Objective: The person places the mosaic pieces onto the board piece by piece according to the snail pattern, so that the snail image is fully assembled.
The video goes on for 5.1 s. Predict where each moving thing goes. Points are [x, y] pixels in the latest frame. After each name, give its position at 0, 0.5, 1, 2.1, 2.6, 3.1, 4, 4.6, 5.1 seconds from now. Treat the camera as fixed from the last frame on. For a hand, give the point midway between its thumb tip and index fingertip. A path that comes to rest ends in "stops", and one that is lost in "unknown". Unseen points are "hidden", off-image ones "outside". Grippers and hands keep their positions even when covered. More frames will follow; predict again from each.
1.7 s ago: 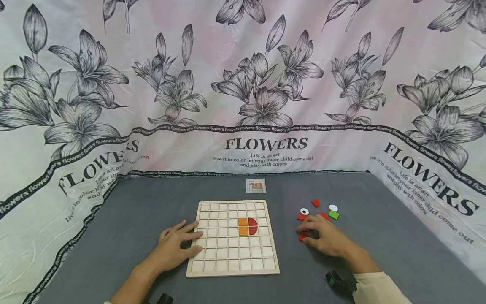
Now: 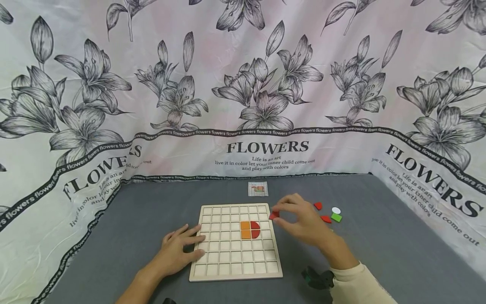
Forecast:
red quarter-circle tile: [274, 215] [249, 211] [239, 212] [236, 225] stops
right hand: [275, 217] [252, 212] [241, 212] [238, 222] [238, 222] [238, 223] [258, 213] [298, 213] [324, 222]

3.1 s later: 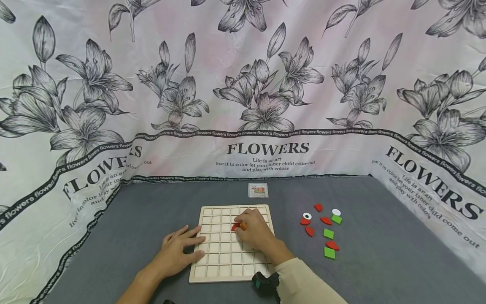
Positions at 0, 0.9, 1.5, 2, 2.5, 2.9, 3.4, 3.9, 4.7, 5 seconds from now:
red quarter-circle tile: [332, 246] [332, 246] [332, 246] [332, 246] [332, 246] [332, 246] [331, 243] [331, 233] [314, 221] [301, 220]
right hand: [238, 224] [259, 214] [299, 214] [325, 224] [332, 239] [333, 242] [333, 243] [333, 234] [317, 225] [302, 224]

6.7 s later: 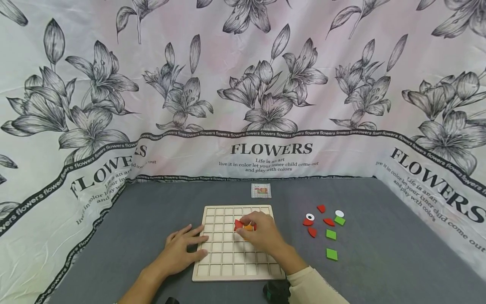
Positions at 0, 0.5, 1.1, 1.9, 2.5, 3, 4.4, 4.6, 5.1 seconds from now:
red quarter-circle tile: [239, 224] [238, 230] [238, 234] stops
right hand: [242, 226] [243, 232] [243, 234] [246, 224] [274, 209] [309, 200] [329, 220] [328, 220] [325, 222]

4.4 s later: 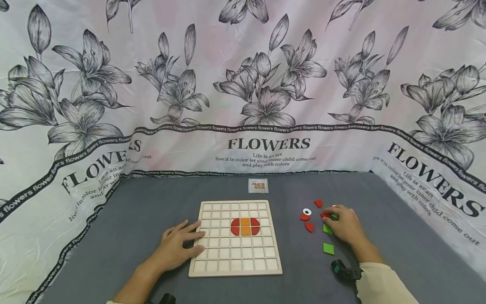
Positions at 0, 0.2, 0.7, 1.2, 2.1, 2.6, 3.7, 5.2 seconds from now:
red quarter-circle tile: [325, 215] [324, 216] [323, 217] [321, 216] [277, 223] [263, 230] [258, 242] [257, 242]
right hand: [326, 215] [325, 215] [322, 217] [319, 214] [277, 223] [264, 230] [260, 241] [296, 228]

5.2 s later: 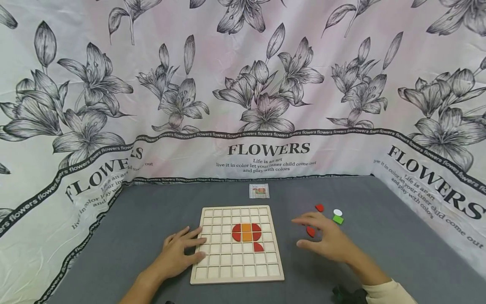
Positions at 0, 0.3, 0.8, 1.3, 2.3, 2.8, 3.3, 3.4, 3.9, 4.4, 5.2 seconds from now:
green square tile: [330, 254] [330, 254] [330, 254] [330, 253] [312, 232] [288, 227] [268, 226] [263, 225] [251, 230] [247, 239] [247, 246]
right hand: [297, 232] [318, 235] [329, 243] [331, 252] [313, 235] [290, 229] [269, 228] [266, 227] [254, 231] [251, 241] [251, 245]

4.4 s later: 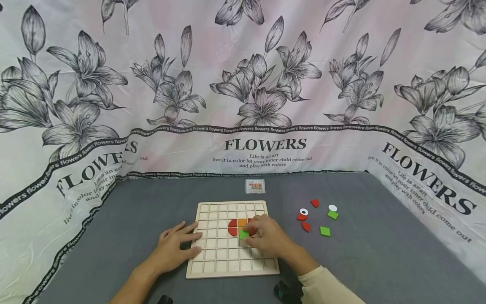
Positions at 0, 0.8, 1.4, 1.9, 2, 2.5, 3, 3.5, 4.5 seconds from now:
green square tile: [325, 231] [325, 231] [325, 231] [325, 231] [325, 231] [325, 231] [325, 231] [324, 230] [322, 218]
right hand: [247, 236] [247, 240] [252, 228] [286, 215] [294, 213] [320, 213] [324, 220] [325, 229] [323, 219]

